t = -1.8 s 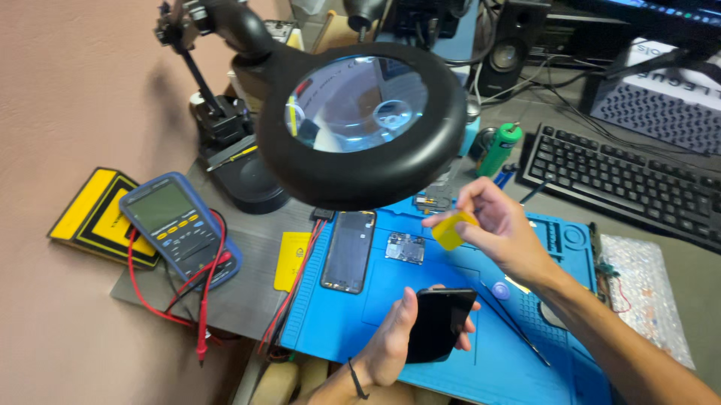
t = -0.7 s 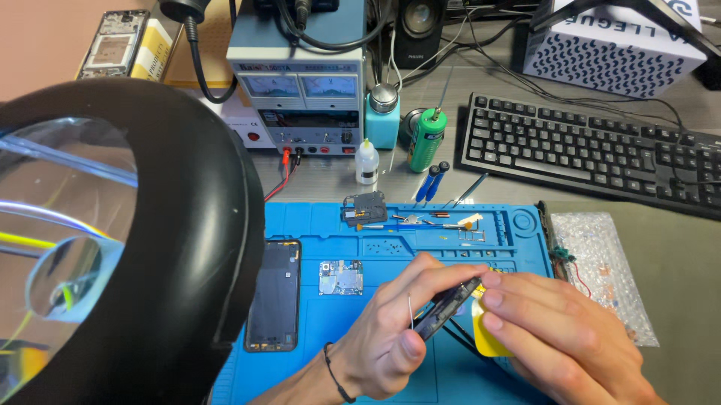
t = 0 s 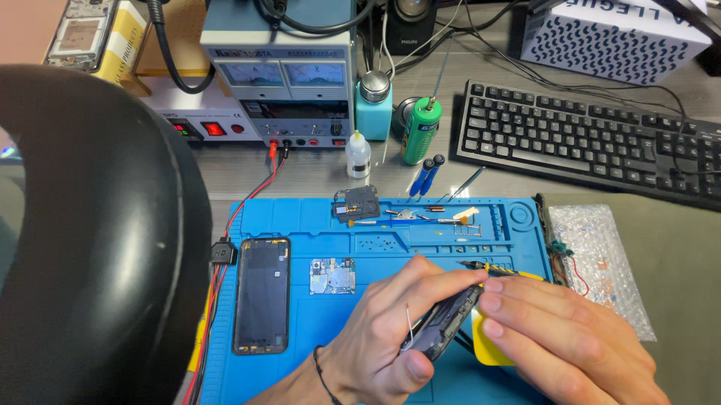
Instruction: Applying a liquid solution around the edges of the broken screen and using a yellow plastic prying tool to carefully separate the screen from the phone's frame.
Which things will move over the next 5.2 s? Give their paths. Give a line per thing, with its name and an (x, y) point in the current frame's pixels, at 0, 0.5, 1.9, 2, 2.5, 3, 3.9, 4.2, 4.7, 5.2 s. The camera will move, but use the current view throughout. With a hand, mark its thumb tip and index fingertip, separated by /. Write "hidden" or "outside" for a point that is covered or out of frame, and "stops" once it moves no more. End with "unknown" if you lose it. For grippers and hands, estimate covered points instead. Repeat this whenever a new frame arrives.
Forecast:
black smartphone with cracked screen: (444, 323) (444, 313) (442, 298) (441, 296) (445, 300) (457, 313) (466, 341) (460, 334) (448, 323) (449, 313)
yellow plastic prying card: (489, 340) (491, 319) (491, 300) (493, 295) (497, 292) (522, 291) (531, 311) (532, 326) (507, 338) (506, 319)
left hand: (421, 363)/(479, 273) (427, 353)/(474, 269) (426, 329)/(467, 256) (427, 327)/(464, 253) (437, 336)/(465, 253) (451, 343)/(476, 276) (471, 388)/(480, 310) (463, 383)/(477, 302) (455, 374)/(466, 286) (456, 365)/(465, 278)
right hand: (515, 362)/(484, 321) (512, 331)/(491, 302) (492, 292)/(488, 279) (495, 288)/(488, 273) (490, 285)/(490, 274) (518, 286)/(504, 288) (525, 322)/(510, 326) (530, 328)/(511, 322) (514, 327)/(492, 323) (507, 307)/(489, 308)

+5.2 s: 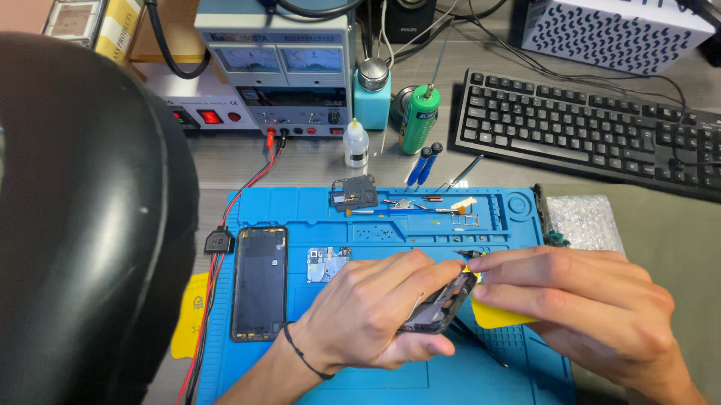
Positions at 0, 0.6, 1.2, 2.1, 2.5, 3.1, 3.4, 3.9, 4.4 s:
black smartphone with cracked screen: (442, 303) (439, 294) (409, 297) (341, 280) (345, 288) (395, 321) (391, 321) (392, 315) (396, 313)
yellow plastic prying card: (498, 308) (487, 288) (493, 230) (369, 101) (383, 116) (484, 222) (474, 232) (474, 222) (475, 221)
clear needle-tip squeeze bottle: (356, 145) (356, 145) hidden hidden (386, 184) (718, 361) (631, 336) (616, 308) (613, 298)
left hand: (447, 353)/(458, 268) (454, 340)/(455, 260) (384, 239)/(465, 268) (284, 192)/(390, 200) (295, 213)/(405, 225) (355, 234)/(469, 287) (408, 278)/(458, 288) (405, 265)/(460, 278) (409, 263)/(464, 273)
right hand: (499, 296)/(481, 297) (492, 277)/(484, 285) (580, 243)/(533, 159) (319, 189)/(313, 129) (370, 228)/(366, 163) outside/(713, 310) (627, 354)/(621, 291) (613, 329)/(617, 272) (606, 312)/(603, 274)

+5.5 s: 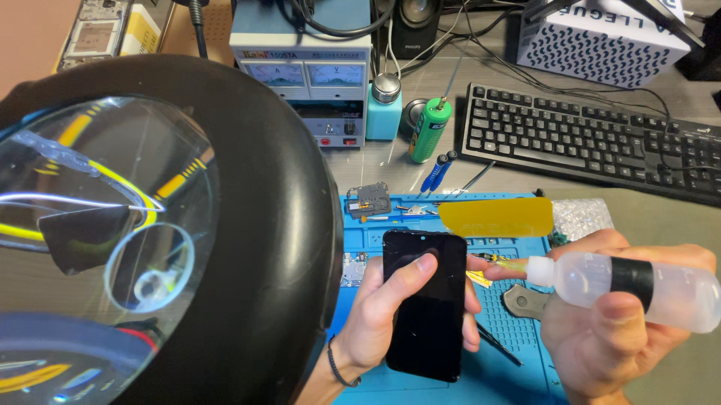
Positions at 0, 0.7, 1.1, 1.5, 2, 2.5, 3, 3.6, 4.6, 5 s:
black smartphone with cracked screen: (425, 306) (422, 305) (420, 302) (417, 300) (414, 297) (409, 290) (395, 261) stops
yellow plastic prying card: (496, 217) (493, 212) (490, 209) (484, 206) (477, 200) (462, 188) (413, 151) (421, 156) stops
clear needle-tip squeeze bottle: (629, 287) (625, 293) (620, 298) (614, 304) (605, 311) (600, 317) (545, 244) (515, 259) (530, 273) (537, 282)
left hand: (437, 254)/(489, 268) (431, 253)/(482, 267) (429, 250)/(480, 264) (424, 249)/(474, 262) (418, 247)/(470, 256) (410, 235)/(461, 244) (379, 212)/(425, 209) (385, 214)/(433, 212) stops
right hand: (624, 294)/(620, 282) (615, 300)/(588, 290) (613, 312)/(607, 284) (611, 316)/(583, 329) (595, 320)/(570, 336) (589, 326)/(574, 326) (570, 242)/(523, 231) (528, 259)/(492, 253) (536, 275)/(520, 264) (539, 286)/(532, 270)

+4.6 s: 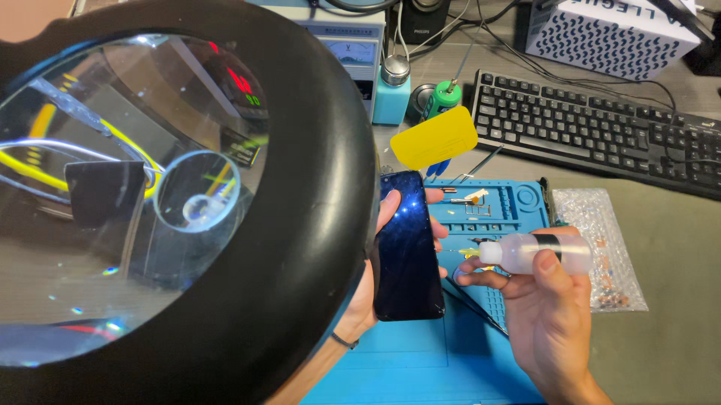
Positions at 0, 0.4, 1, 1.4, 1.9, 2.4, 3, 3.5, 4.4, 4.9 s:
clear needle-tip squeeze bottle: (539, 254) (545, 263) (548, 273) (550, 281) (552, 287) (553, 291) (556, 297) (555, 308) stops
right hand: (545, 255)/(528, 247) (548, 266)/(540, 252) (550, 276)/(541, 263) (548, 285)/(542, 275) (549, 289)/(545, 283) (548, 294)/(547, 285) (551, 301)/(546, 287) (537, 313)/(553, 290) (538, 320)/(557, 291) (541, 319)/(559, 292)

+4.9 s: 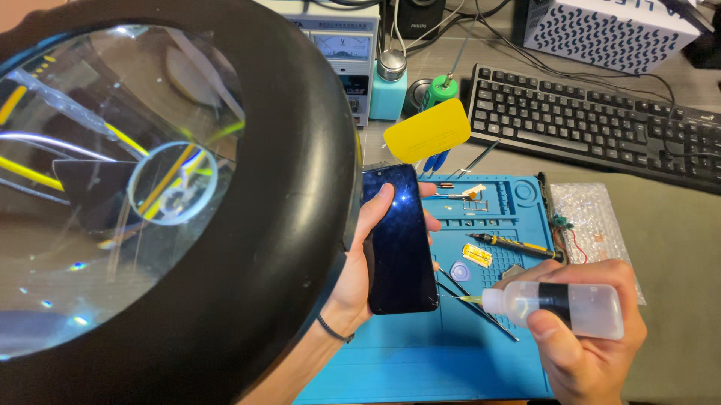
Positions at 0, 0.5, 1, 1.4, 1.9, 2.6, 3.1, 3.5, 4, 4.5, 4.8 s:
black smartphone with cracked screen: (399, 239) (402, 242) (411, 246) (431, 267) (440, 274) (461, 265) (468, 270) (464, 266) (451, 259) (432, 260) (428, 260)
yellow plastic prying card: (427, 132) (432, 134) (473, 160) (506, 211) (514, 251) (530, 260) (538, 260) (534, 254) (523, 244) (504, 227) (498, 225)
clear needle-tip squeeze bottle: (553, 307) (542, 258) (546, 149) (492, 146) stops
left hand: (388, 187)/(435, 191) (393, 188)/(441, 192) (423, 206)/(453, 206) (449, 237)/(477, 234) (459, 246)/(471, 268) (478, 268)/(483, 251) (481, 271)/(491, 246) (482, 270)/(488, 253) (469, 245)/(477, 260) (450, 225)/(463, 223) (444, 218)/(456, 233)
right hand: (538, 314)/(557, 287) (579, 249)/(523, 257) (539, 164)/(575, 161) (480, 164)/(510, 130) (480, 277)/(524, 235) (518, 252)/(509, 244) (510, 261)/(508, 253) (497, 259)/(496, 258) (499, 237)/(494, 248) (475, 221)/(488, 240) (468, 219)/(485, 243)

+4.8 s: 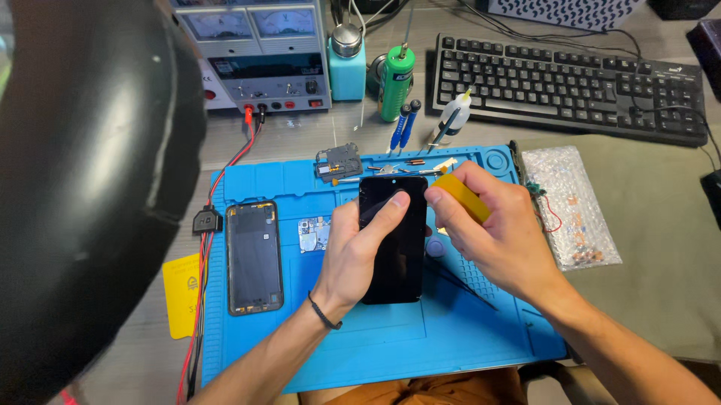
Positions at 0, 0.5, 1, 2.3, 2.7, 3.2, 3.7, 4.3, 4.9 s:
black smartphone with cracked screen: (393, 240) (390, 237) (387, 237) (374, 223) (370, 221) (357, 216) (349, 213) (351, 211) (377, 229)
yellow plastic prying card: (462, 198) (457, 205) (452, 217) (443, 261) (443, 271) (427, 284) (398, 293) (410, 293) (463, 251)
left hand: (405, 196)/(421, 210) (401, 191)/(385, 224) (394, 190)/(396, 214) (380, 177)/(387, 205) (370, 172)/(385, 192) (350, 164)/(370, 190) (338, 165)/(348, 190) (337, 165)/(326, 217) (379, 185)/(400, 212)
right hand: (431, 195)/(450, 217) (427, 203)/(447, 225) (422, 215)/(441, 238) (416, 261)/(430, 280) (414, 269)/(432, 294) (413, 266)/(414, 284) (400, 274)/(386, 288) (406, 271)/(394, 288) (444, 244)/(427, 243)

